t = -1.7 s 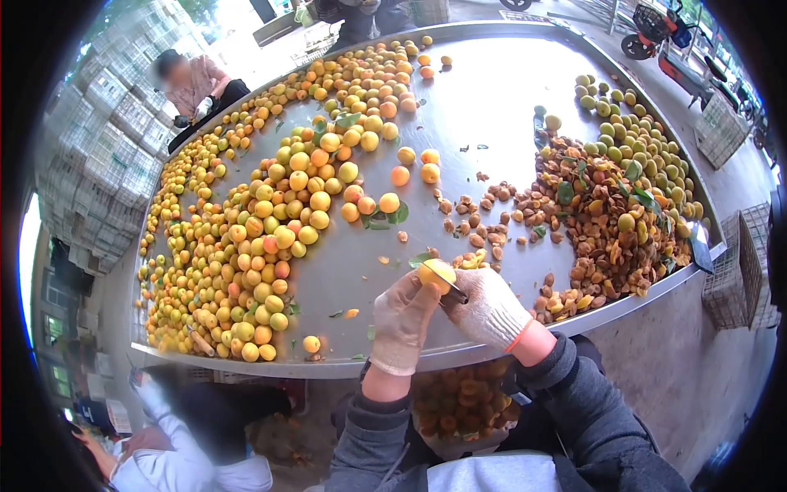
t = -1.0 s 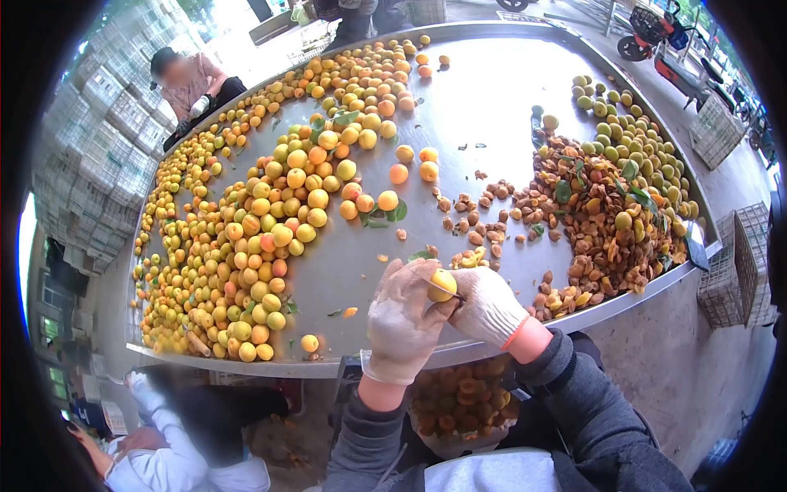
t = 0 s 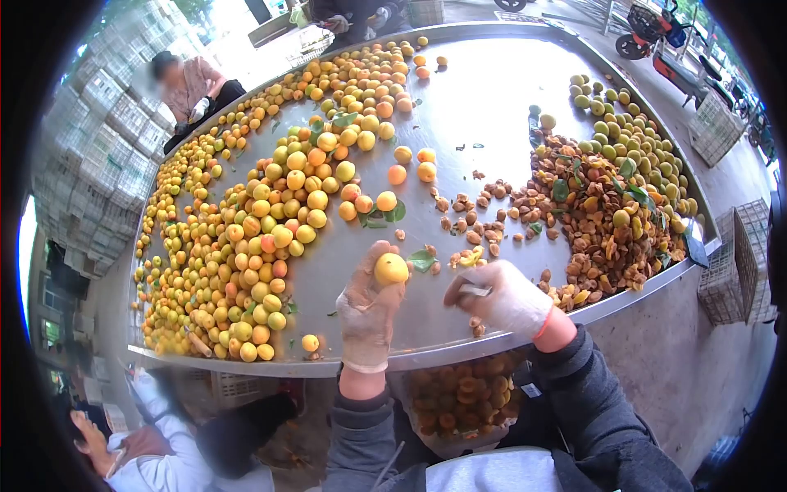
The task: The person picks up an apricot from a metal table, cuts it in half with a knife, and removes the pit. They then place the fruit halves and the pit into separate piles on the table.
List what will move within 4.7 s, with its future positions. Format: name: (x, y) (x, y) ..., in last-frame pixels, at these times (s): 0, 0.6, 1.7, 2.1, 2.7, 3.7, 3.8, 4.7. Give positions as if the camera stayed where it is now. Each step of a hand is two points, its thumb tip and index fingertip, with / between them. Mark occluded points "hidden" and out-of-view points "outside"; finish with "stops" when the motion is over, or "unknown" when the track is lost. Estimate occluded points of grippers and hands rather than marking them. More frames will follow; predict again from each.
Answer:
red-handled curved knife: (475, 290) (494, 289) (521, 255) (525, 238) (476, 248) (508, 252) (512, 263) (463, 274)
yellow apricot: (391, 269) (410, 278) (451, 294) (457, 292) (412, 275) hidden hidden hidden
orange apricot: (386, 200) (386, 200) (386, 200) (386, 200) (386, 200) (386, 200) (386, 200) (419, 259)
left hand: (421, 289)/(406, 252) (400, 273)/(410, 254) (453, 281)/(455, 270) (441, 272)/(459, 266) (410, 269)/(405, 252) (410, 337)/(400, 310) (365, 281)/(354, 262) (416, 264)/(403, 232)
right hand: (459, 304)/(450, 300) (470, 306)/(450, 299) (481, 239)/(475, 218) (511, 212)/(509, 195) (453, 247)/(448, 238) (483, 233)/(473, 228) (509, 215)/(492, 221) (449, 288)/(440, 282)

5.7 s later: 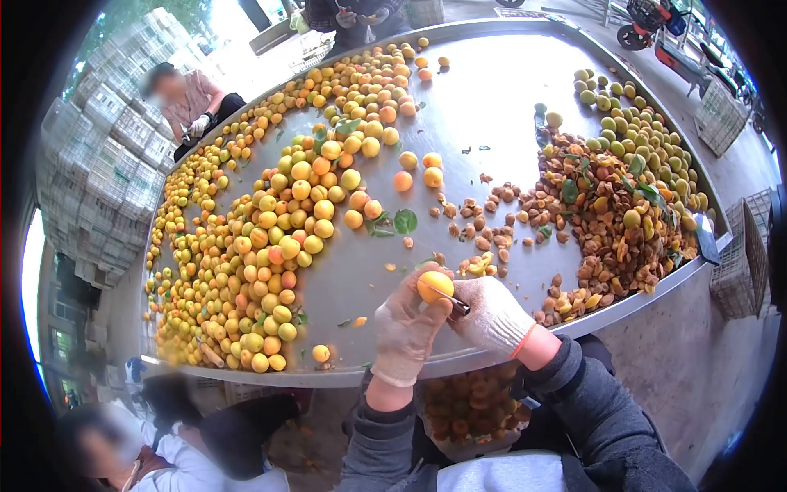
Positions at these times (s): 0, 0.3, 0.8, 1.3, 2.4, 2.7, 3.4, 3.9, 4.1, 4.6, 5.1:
red-handled curved knife: (457, 305) (451, 308) (483, 290) (488, 264) (513, 255) (556, 242) (604, 235) (597, 243) (603, 242) (557, 251) (484, 289)
orange apricot: (434, 287) (438, 294) (399, 284) (422, 290) (461, 288) (427, 293) (535, 307) hidden hidden hidden hidden
yellow-orange apricot: (353, 219) (353, 219) (353, 219) (353, 219) (353, 219) (353, 219) (353, 219) (353, 219) (353, 219) (378, 248) (433, 278)
left hand: (455, 305)/(436, 268) (454, 306)/(434, 270) (418, 299)/(394, 262) (414, 288)/(423, 267) (446, 282)/(459, 267) (436, 291)/(427, 267) (540, 318)/(531, 302) (447, 315)/(424, 270) (346, 217)/(329, 207) (371, 243)/(369, 229) (403, 276)/(423, 253)
right hand: (445, 310)/(435, 298) (438, 318)/(428, 304) (458, 316)/(450, 312) (467, 287)/(453, 289) (516, 214)/(513, 203) (559, 204)/(553, 191) (608, 202)/(601, 190) (600, 205)/(585, 192) (600, 206)/(587, 192) (537, 237)/(524, 230) (462, 299)/(459, 291)

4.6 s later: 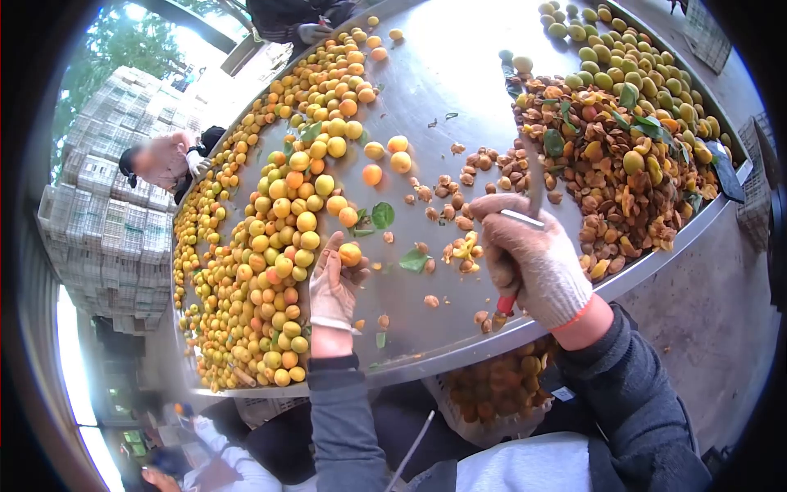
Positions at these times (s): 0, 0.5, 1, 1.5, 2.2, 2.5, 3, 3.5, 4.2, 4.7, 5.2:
red-handled curved knife: (523, 234) (449, 287) (449, 278) (429, 317) (419, 309) (426, 323) (454, 264) (507, 248) (488, 240) (440, 269) (430, 282)
yellow-orange apricot: (349, 255) (390, 286) (394, 300) (378, 302) (396, 307) (361, 306) (390, 307) (423, 300) (424, 294) (397, 296) (406, 295)
left hand: (341, 252)/(341, 236) (361, 289)/(380, 259) (391, 317)/(387, 269) (359, 313)/(386, 275) (424, 315)/(395, 280) (391, 316)/(367, 276) (397, 310)/(394, 278) (412, 297)/(422, 275) (416, 300)/(425, 273) (408, 297)/(387, 276) (415, 297)/(396, 284)
right hand: (491, 223)/(478, 215) (425, 303)/(422, 294) (417, 298)/(419, 294) (422, 329)/(411, 321) (419, 334)/(414, 331) (421, 341)/(416, 341) (418, 293)/(420, 289) (500, 196)/(489, 175) (491, 182)/(478, 169) (416, 290)/(419, 273) (425, 294)/(432, 281)

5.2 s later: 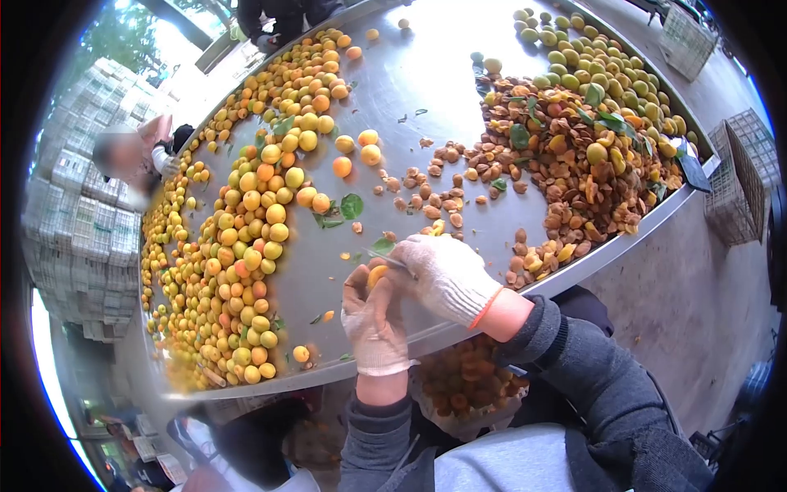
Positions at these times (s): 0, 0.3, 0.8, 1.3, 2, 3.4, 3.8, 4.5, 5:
red-handled curved knife: (401, 263) (481, 208) (541, 176) (556, 188) (449, 232) (385, 303) (394, 272) (446, 225) (475, 215)
yellow-orange apricot: (378, 276) (405, 262) (465, 260) hidden hidden hidden hidden hidden hidden
orange apricot: (320, 203) (320, 203) (320, 203) (320, 203) (339, 241) (370, 294) (375, 282) (368, 285) (412, 283)
left hand: (387, 278)/(367, 266) (418, 265)/(402, 251) (478, 274)/(459, 251) (325, 221)/(321, 217) (331, 248)/(332, 224) (384, 307)/(360, 267) (389, 291)/(355, 252) (342, 278)/(357, 255) (403, 279)/(400, 252)
right hand: (397, 274)/(402, 263) (459, 209)/(464, 206) (518, 176)/(519, 171) (525, 155)/(510, 157) (426, 253)/(413, 243) (390, 326)/(388, 330) (378, 283)/(373, 264) (409, 213)/(399, 202) (448, 188)/(434, 167)

